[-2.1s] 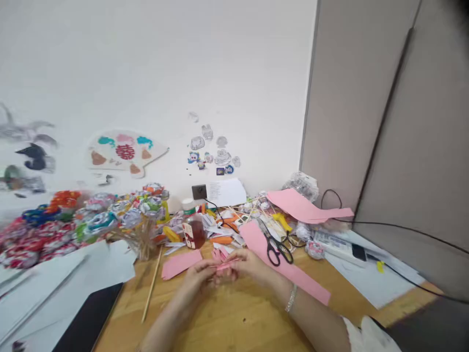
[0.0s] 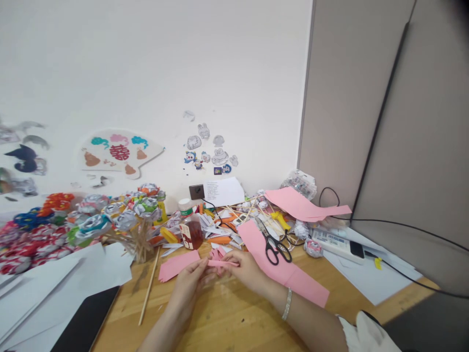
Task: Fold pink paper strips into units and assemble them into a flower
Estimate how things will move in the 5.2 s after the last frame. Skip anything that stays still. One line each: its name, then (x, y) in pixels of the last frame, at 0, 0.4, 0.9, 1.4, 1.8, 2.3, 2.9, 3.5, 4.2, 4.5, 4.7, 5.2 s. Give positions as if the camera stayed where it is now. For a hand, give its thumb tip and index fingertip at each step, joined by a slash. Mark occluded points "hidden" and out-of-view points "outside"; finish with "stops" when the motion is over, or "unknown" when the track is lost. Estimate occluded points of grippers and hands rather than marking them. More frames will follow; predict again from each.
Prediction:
left hand: (213, 259)/(216, 261) (213, 261)/(216, 263) (216, 261)/(219, 269) (212, 259)/(213, 260) (211, 261)/(209, 256) (211, 262)/(208, 259) (209, 262)/(206, 260) (210, 261)/(209, 265) (215, 259)/(210, 253) (214, 258)/(211, 252) (213, 258)/(211, 252) (211, 257)/(206, 249)

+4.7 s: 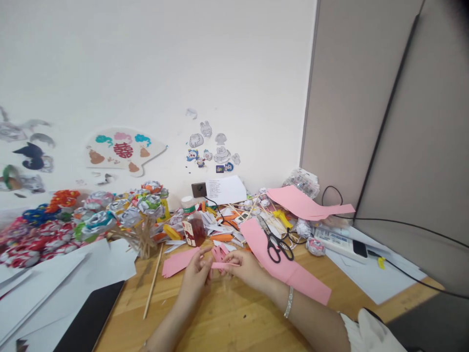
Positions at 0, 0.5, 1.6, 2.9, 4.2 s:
narrow folded pink paper unit: (221, 266) (219, 262) (221, 271) (214, 256) (230, 248)
left hand: (215, 255)/(213, 249) (213, 254)/(208, 246) (223, 265)/(222, 256) (206, 251)/(205, 244) (219, 272)/(223, 275)
right hand: (222, 266)/(222, 265) (226, 262)/(226, 268) (222, 274)/(225, 285) (234, 253)/(237, 260) (243, 254)/(242, 256)

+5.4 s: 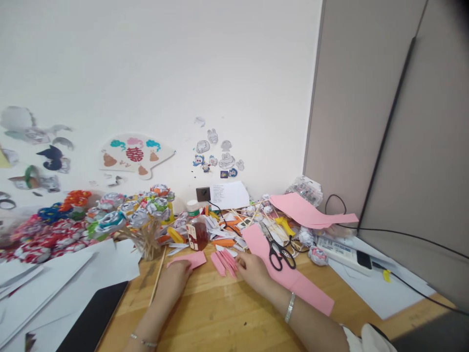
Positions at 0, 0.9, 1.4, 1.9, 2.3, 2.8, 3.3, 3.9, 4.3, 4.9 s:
pink rectangular paper strip: (188, 261) (220, 283) (221, 275) (224, 276) (225, 276) (227, 280) (228, 280) (229, 278) (222, 295) (224, 283)
left hand: (191, 267)/(191, 272) (225, 268)/(225, 276) (226, 268)/(227, 279) (230, 272)/(229, 281) (230, 272)/(228, 285) (233, 282)/(230, 289) (232, 284)/(229, 290) (231, 289)/(228, 291) (235, 281)/(231, 290) (235, 286)/(229, 293)
right hand: (241, 265)/(235, 264) (225, 275)/(223, 265) (228, 273)/(228, 272) (229, 267)/(232, 254) (229, 265)/(233, 258) (232, 260)/(237, 260) (232, 259)/(237, 259) (233, 257)/(238, 258) (225, 272)/(230, 271) (229, 265)/(233, 265)

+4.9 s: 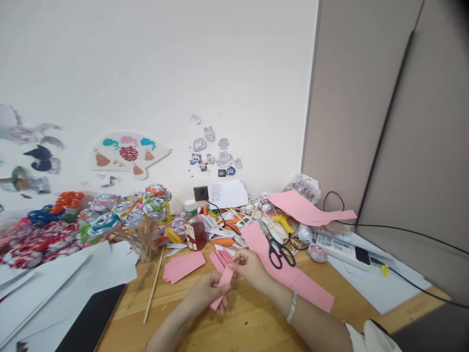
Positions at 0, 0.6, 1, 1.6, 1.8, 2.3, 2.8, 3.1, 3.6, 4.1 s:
pink rectangular paper strip: (224, 284) (225, 265) (221, 273) (227, 273) (226, 278) (226, 275) (227, 269) (229, 263) (223, 273) (216, 262)
left hand: (234, 286)/(228, 294) (225, 271)/(218, 282) (222, 265)/(231, 279) (229, 273)/(231, 284) (231, 274)/(232, 282) (233, 281)/(232, 288) (232, 282)/(227, 288) (230, 280)/(224, 282) (221, 265)/(231, 280) (219, 263)/(223, 271)
right hand: (228, 265)/(231, 264) (237, 249)/(239, 251) unknown

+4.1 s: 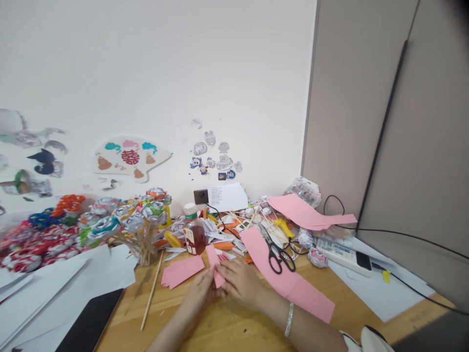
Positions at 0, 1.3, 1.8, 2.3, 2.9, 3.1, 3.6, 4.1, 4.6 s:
left hand: (218, 268)/(222, 276) (221, 269)/(224, 284) (225, 274)/(223, 283) (225, 276)/(224, 282) (230, 281)/(230, 280) (230, 282)/(230, 281) (231, 283)/(229, 283) (229, 284)/(228, 281) (231, 285)/(229, 279)
right hand: (221, 285)/(214, 266) (223, 286)/(225, 280) (224, 286)/(216, 282) (223, 283)/(224, 283) (227, 282)/(227, 280) (228, 280)/(227, 279) stops

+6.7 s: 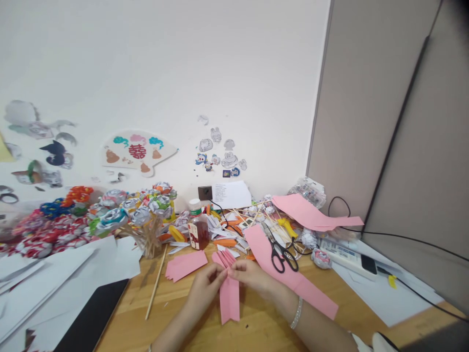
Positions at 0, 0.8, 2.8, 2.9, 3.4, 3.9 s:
pink rectangular paper strip: (229, 296) (230, 301) (227, 287) (222, 278) (219, 264) (221, 265)
left hand: (228, 271)/(226, 280) (230, 272)/(227, 280) (224, 265)/(220, 279) (218, 260)/(213, 274) (211, 254)/(212, 272) (224, 269)/(223, 278)

